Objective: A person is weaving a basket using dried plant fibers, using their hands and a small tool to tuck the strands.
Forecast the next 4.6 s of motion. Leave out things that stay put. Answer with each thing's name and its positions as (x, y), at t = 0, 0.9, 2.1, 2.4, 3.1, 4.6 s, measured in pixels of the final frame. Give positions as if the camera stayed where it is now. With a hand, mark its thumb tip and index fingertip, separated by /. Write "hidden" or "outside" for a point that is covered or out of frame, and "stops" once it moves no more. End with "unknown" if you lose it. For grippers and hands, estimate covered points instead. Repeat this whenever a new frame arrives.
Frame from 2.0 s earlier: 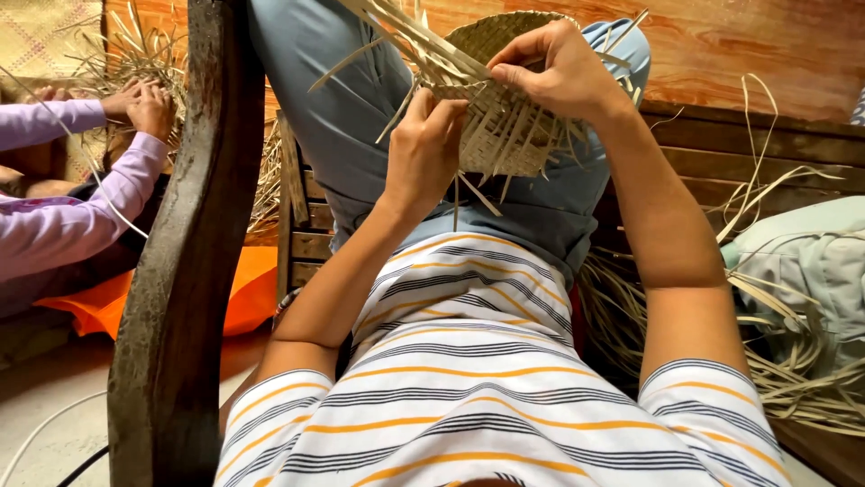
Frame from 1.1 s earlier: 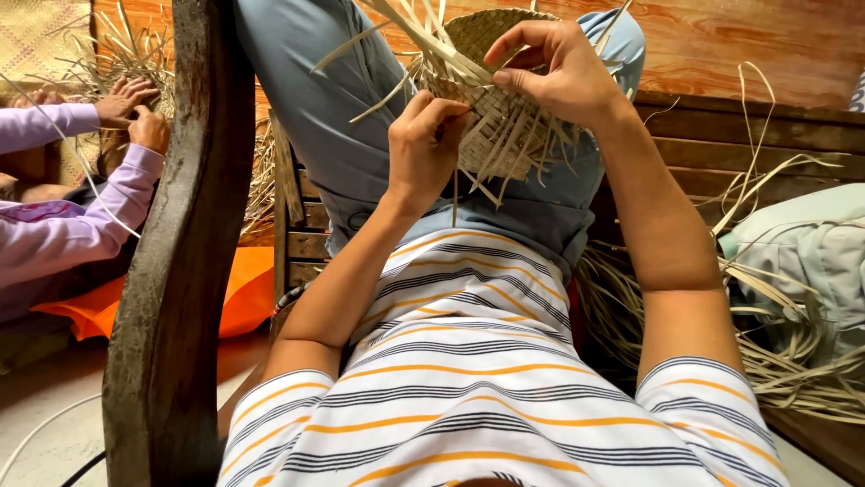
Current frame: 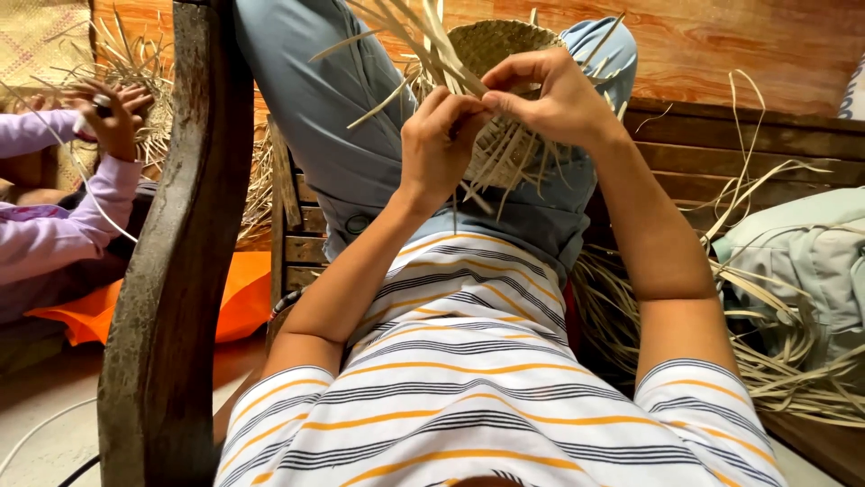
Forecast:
partly woven straw basket: (503, 104) (501, 112) (482, 98) stops
left hand: (488, 109)/(481, 110) (483, 118)/(487, 118) (479, 109)/(480, 107) (475, 111)/(477, 104) (464, 118)/(474, 96) (464, 111)/(475, 108)
right hand: (480, 101)/(480, 91) (457, 41)/(445, 43) (516, 141)/(508, 136) (508, 98)/(511, 98) (514, 75)/(518, 79) (487, 94)/(488, 99)

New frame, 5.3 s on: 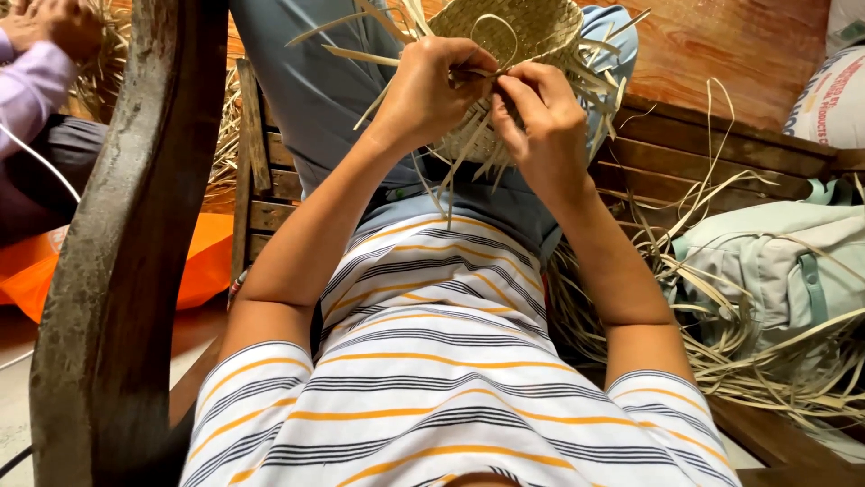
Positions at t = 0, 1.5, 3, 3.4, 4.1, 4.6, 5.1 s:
partly woven straw basket: (504, 74) (512, 75) (506, 74) (506, 76) (519, 82) (508, 63) (499, 56)
left hand: (486, 82)/(496, 76) (498, 82)/(497, 93) (464, 81)/(464, 77) (439, 86)/(447, 99) (508, 98)/(488, 82) (492, 98)/(493, 116) (496, 86)/(503, 88)
right hand: (497, 91)/(503, 78) (431, 184)/(428, 188) (481, 54)/(497, 41) (482, 58)/(491, 32) (492, 69)/(492, 58) (529, 37)/(496, 18) (507, 83)/(516, 77)

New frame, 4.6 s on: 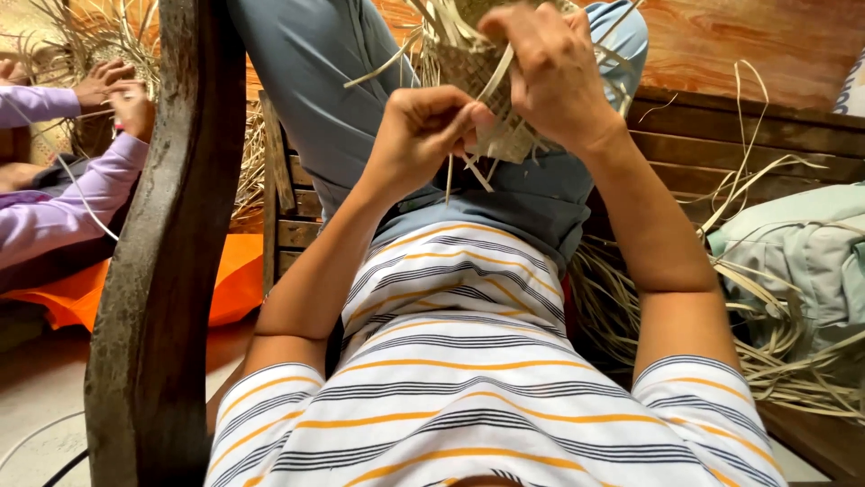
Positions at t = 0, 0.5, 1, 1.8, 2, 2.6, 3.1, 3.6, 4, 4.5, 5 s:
partly woven straw basket: (500, 74) (489, 69) (479, 73) (475, 84) (471, 86) (486, 83) (486, 85) (487, 86) (488, 88) (491, 87) (507, 67)
thin metal tool with pink handle: hidden hidden hidden (340, 123) (421, 71) hidden hidden (464, 54) (465, 60) (460, 65) (468, 42)
left hand: (484, 109)/(487, 127) (487, 98)/(495, 99) (447, 88)/(455, 73) (419, 104)/(424, 90) (419, 81)/(414, 77) (465, 64)/(485, 50) (471, 66)/(481, 43) (474, 67)/(476, 42) (471, 74)/(471, 53) (463, 80)/(468, 49) (501, 52)/(474, 20)
right hand: (521, 46)/(486, 32) (499, 94)/(508, 87) (491, 28)/(493, 31) (476, 59)/(483, 59) (479, 62)/(478, 62) (486, 60)/(488, 60) (484, 58)/(491, 62) (490, 56)/(494, 60) (489, 65)/(495, 73) (484, 72)/(490, 77) (504, 87)/(505, 68)

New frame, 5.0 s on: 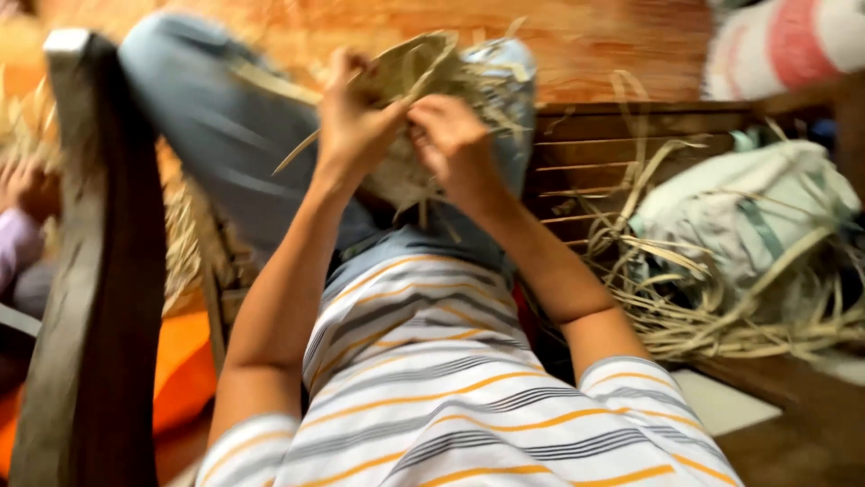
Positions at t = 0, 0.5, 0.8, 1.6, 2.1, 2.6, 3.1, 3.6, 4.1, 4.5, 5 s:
partly woven straw basket: (412, 111) (414, 113) (413, 112) (417, 111) (409, 117) (400, 119) (405, 119) (405, 124) (411, 125) (409, 138) (408, 132)
thin metal tool with pink handle: (373, 94) (375, 72) (377, 58) (365, 70) (342, 119) (321, 162) (302, 202) (308, 198) hidden hidden hidden
left hand: (404, 99)/(373, 76) (411, 96)/(378, 73) (408, 105)/(383, 76) (401, 108)/(369, 84) (388, 141)/(368, 146) (352, 127)/(352, 146) (357, 149)/(368, 127) (349, 134)/(367, 155) (382, 142)/(383, 140) (389, 137)/(416, 193) (395, 151)/(386, 173)
right hand: (414, 128)/(411, 112) (421, 109)/(421, 110) (414, 144)/(425, 149) (381, 226)/(370, 220) (404, 99)/(391, 96) (386, 106)/(397, 97) (392, 102)/(392, 83) (393, 113)/(387, 86) (405, 119)/(394, 93) (420, 151)/(392, 136) (430, 129)/(386, 113)

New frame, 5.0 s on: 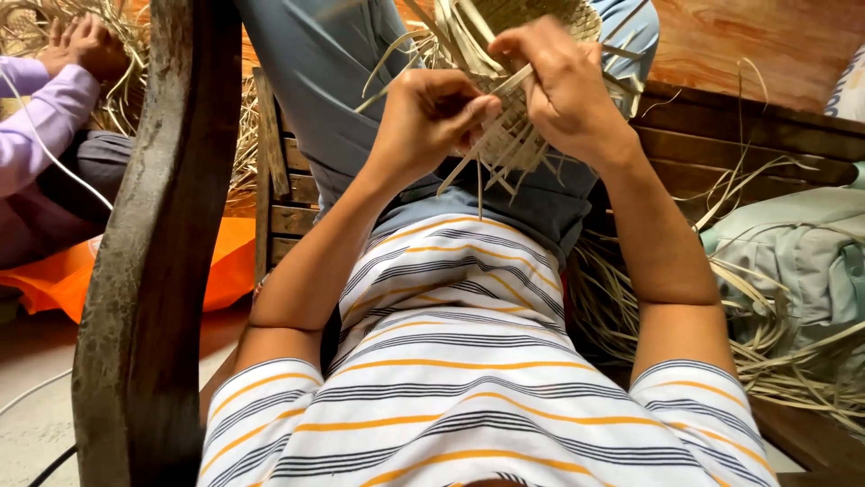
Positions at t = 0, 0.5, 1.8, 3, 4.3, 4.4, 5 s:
partly woven straw basket: (519, 81) (515, 74) (520, 75) (510, 72) (526, 67) (526, 67) (540, 67)
thin metal tool with pink handle: hidden hidden (382, 111) (519, 21) hidden hidden hidden
left hand: (503, 101)/(484, 125) (503, 76)/(502, 87) (436, 114)/(479, 88) (498, 65)/(488, 65) (510, 40)/outside (514, 38)/outside (518, 48)/outside
right hand: (541, 83)/(496, 53) (507, 69)/(523, 72) (508, 81)/(505, 78) (511, 75)/(495, 63) (525, 83)/(529, 68) (536, 66)/(537, 67) (472, 165)/(474, 164)

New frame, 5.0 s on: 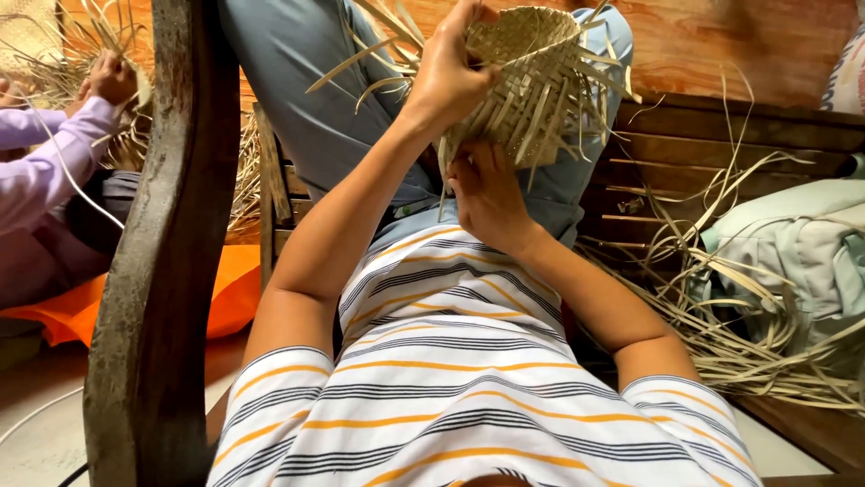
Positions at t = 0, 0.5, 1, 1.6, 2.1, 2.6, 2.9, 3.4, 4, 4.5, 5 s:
partly woven straw basket: (518, 84) (528, 132) (515, 114) (511, 94) stops
thin metal tool with pink handle: hidden hidden (465, 99) (509, 156) (545, 203) (540, 307) (534, 323) (547, 334) (491, 376) (561, 315) (564, 310)
left hand: (491, 68)/(500, 20) (563, 118)/(586, 72) outside (534, 170)/(496, 55) (530, 203)/(496, 110) (567, 346)/(553, 202) (556, 354)/(566, 211) (589, 353)/(585, 232) (505, 421)/(571, 277) (489, 310)/(494, 286) (470, 345)/(433, 330)
right hand: (457, 179)/(459, 177) (534, 145)/(541, 131) (502, 172)/(530, 180) (451, 151)/(472, 116) (468, 180)/(494, 164) (510, 118)/(504, 135) (428, 127)/(433, 142) (405, 157)/(430, 161) (444, 281)/(468, 250) (507, 290)/(498, 266) (482, 283)/(500, 264)

